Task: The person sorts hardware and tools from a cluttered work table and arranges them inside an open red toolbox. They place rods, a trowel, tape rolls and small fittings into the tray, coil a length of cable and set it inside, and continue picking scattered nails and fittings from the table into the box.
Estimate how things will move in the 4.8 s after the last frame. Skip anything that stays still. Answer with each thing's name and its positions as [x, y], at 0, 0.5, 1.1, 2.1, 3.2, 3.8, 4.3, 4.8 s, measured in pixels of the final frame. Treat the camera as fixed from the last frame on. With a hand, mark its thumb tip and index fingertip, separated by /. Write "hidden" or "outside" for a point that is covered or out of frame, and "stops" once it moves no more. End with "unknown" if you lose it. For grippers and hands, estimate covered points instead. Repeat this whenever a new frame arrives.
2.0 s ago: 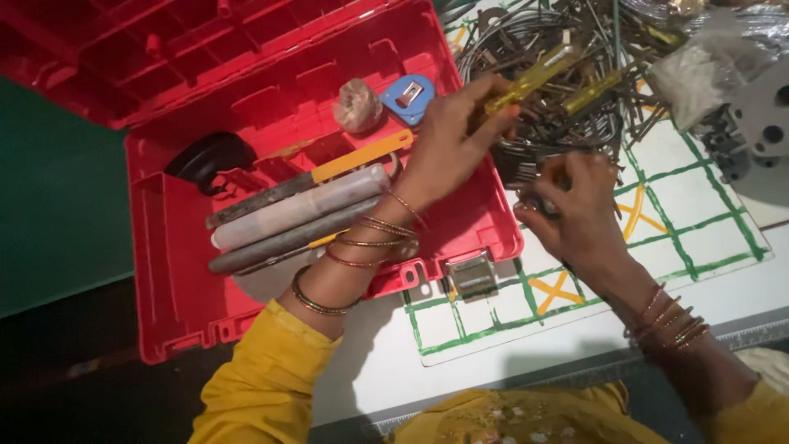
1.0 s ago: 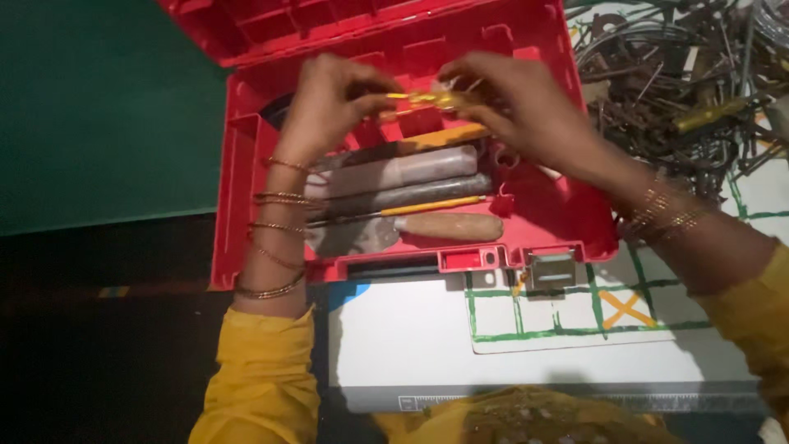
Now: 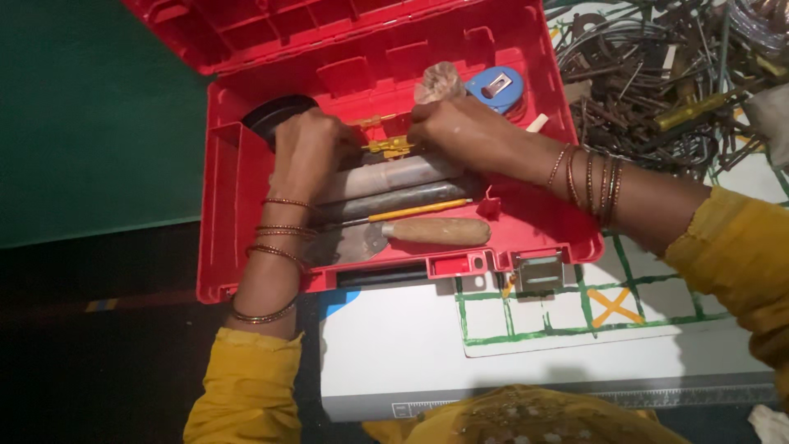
left hand: [350, 153]/[355, 145] [399, 123]/[401, 114] [592, 106]/[592, 103] [679, 62]/outside [654, 59]/[643, 11] [653, 59]/[645, 14] [654, 59]/[651, 18] [655, 61]/[656, 23]
right hand: [436, 148]/[418, 143] [467, 137]/[456, 117] [629, 131]/[680, 66] [691, 52]/outside [779, 88]/[774, 72] [772, 66]/[784, 60] [757, 73]/[782, 45] [753, 75]/[783, 27]

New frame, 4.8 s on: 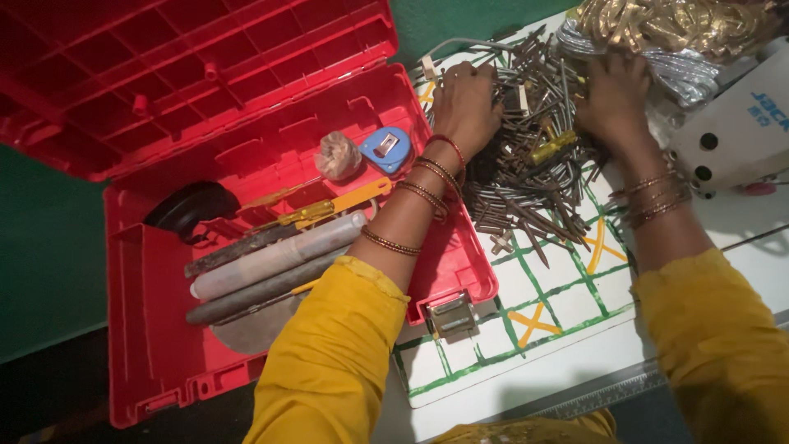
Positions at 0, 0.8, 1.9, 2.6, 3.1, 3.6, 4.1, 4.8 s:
yellow tester screwdriver: [552, 148] [552, 148] [552, 148] [504, 143] [364, 157] [257, 184] [253, 192] [262, 210]
left hand: [499, 108]/[489, 79] [499, 109]/[489, 84] [512, 152]/[537, 134] [483, 124]/[498, 117] [359, 160]/[361, 134] [252, 183]/[248, 172] [230, 186]/[231, 180] [229, 227]/[224, 215]
right hand: [582, 103]/[589, 66] [592, 110]/[585, 86] [570, 138]/[568, 113] [520, 164]/[522, 139] [436, 147]/[424, 132] [318, 166]/[303, 156] [289, 194]/[286, 178] [299, 203]/[279, 197]

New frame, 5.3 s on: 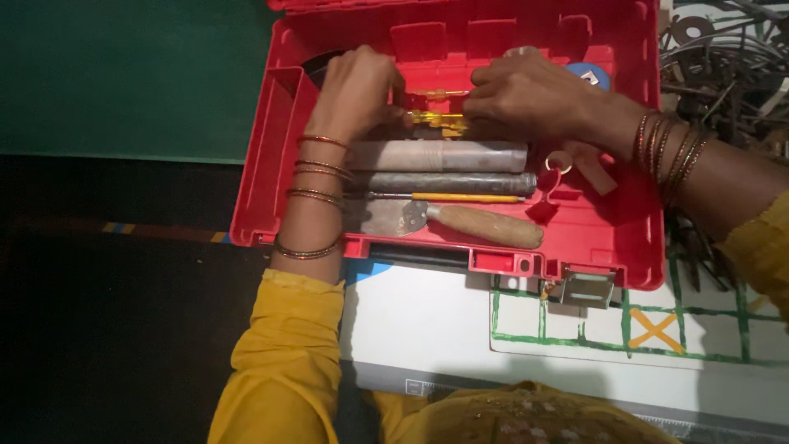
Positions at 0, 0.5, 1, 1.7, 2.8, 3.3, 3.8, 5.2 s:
thin silver metal rod: hidden hidden hidden outside outside [589, 94] [496, 88] [458, 124]
left hand: [403, 122]/[399, 96] [402, 111]/[401, 94] [595, 116]/[600, 100] [777, 178]/[782, 172] outside [490, 95]/[492, 82] [433, 125]/[423, 110] [394, 116]/[397, 94]
right hand: [476, 128]/[483, 114] [488, 123]/[483, 108] [770, 106]/[788, 100] outside outside [678, 110]/[670, 88] [557, 88]/[553, 72] [528, 125]/[524, 100]

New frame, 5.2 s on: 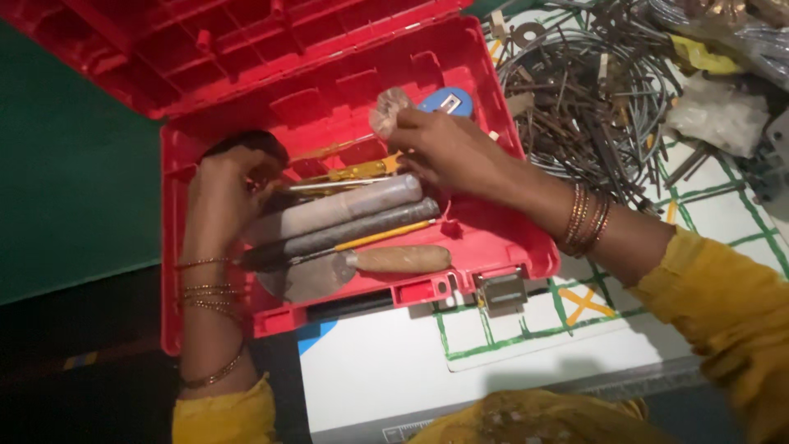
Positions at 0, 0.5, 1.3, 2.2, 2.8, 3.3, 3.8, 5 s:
left hand: [282, 187]/[278, 167] [304, 186]/[309, 177] [576, 158]/[584, 141] [580, 56]/[594, 64] [600, 84]/[613, 69] [647, 151]/[675, 124] [657, 104]/[660, 94] [674, 118]/[699, 65]
right hand: [403, 165]/[392, 144] [453, 173]/[452, 157] [577, 208]/[592, 143] [601, 199]/[597, 166] [633, 183]/[641, 168] [679, 147]/[694, 135] [691, 129]/[688, 123] unknown

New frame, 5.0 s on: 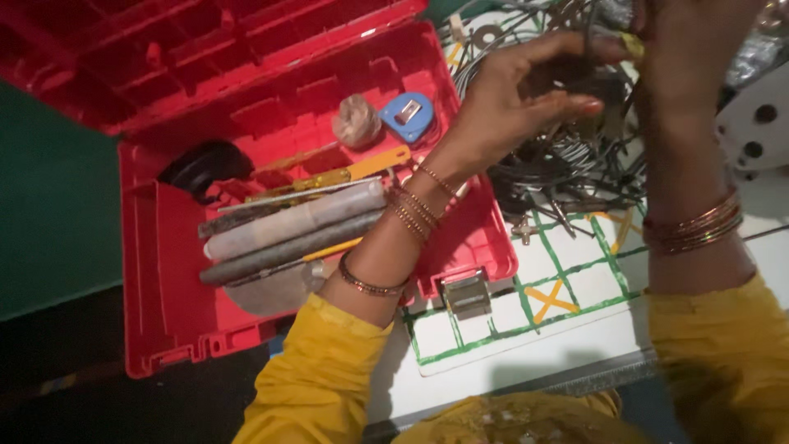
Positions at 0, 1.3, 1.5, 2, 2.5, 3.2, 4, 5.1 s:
small black tape roll: [600, 89] [565, 41] [528, 24] [584, 74] [513, 45] [424, 99] hidden [321, 139]
left hand: [591, 107]/[608, 56] [560, 57]/[564, 19] [538, 40]/[532, 4] [569, 87]/[593, 43] [534, 56]/[538, 14] [425, 123]/[425, 78] [307, 141]/[313, 134] [422, 90]/[428, 77]

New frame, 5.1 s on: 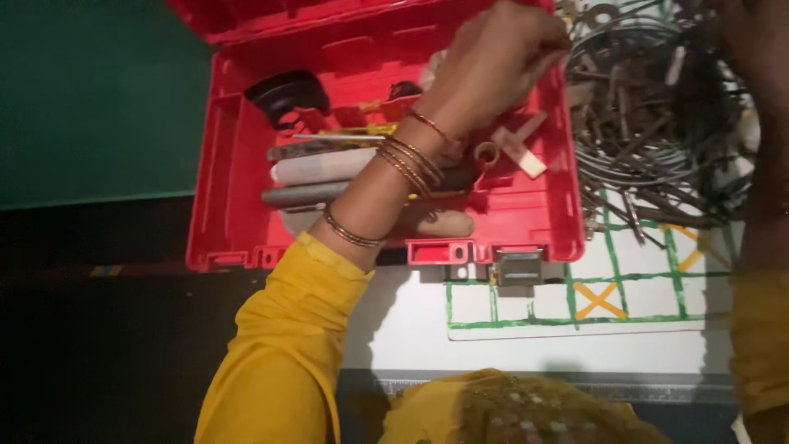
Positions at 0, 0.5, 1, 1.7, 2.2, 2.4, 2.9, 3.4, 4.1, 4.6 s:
bunch of rusty nails: hidden hidden hidden hidden hidden hidden hidden [721, 140] [697, 126] [674, 143]
left hand: [553, 56]/[564, 42] [718, 78]/[749, 38] [691, 94]/[672, 14] [657, 86]/[683, 37] [651, 54]/[654, 57] [650, 56]/[668, 46] [674, 130]/[686, 125] [686, 165]/[697, 155] [637, 143]/[675, 132] [631, 152]/[657, 126]
right hand: [710, 3]/outside [720, 46]/[733, 32] [713, 39]/[724, 29] [709, 61]/[719, 49] [674, 132]/[676, 111] [727, 145]/[732, 121] [699, 254]/[740, 197] [731, 225]/[727, 206] [747, 147]/[734, 124] [741, 218]/[687, 181]

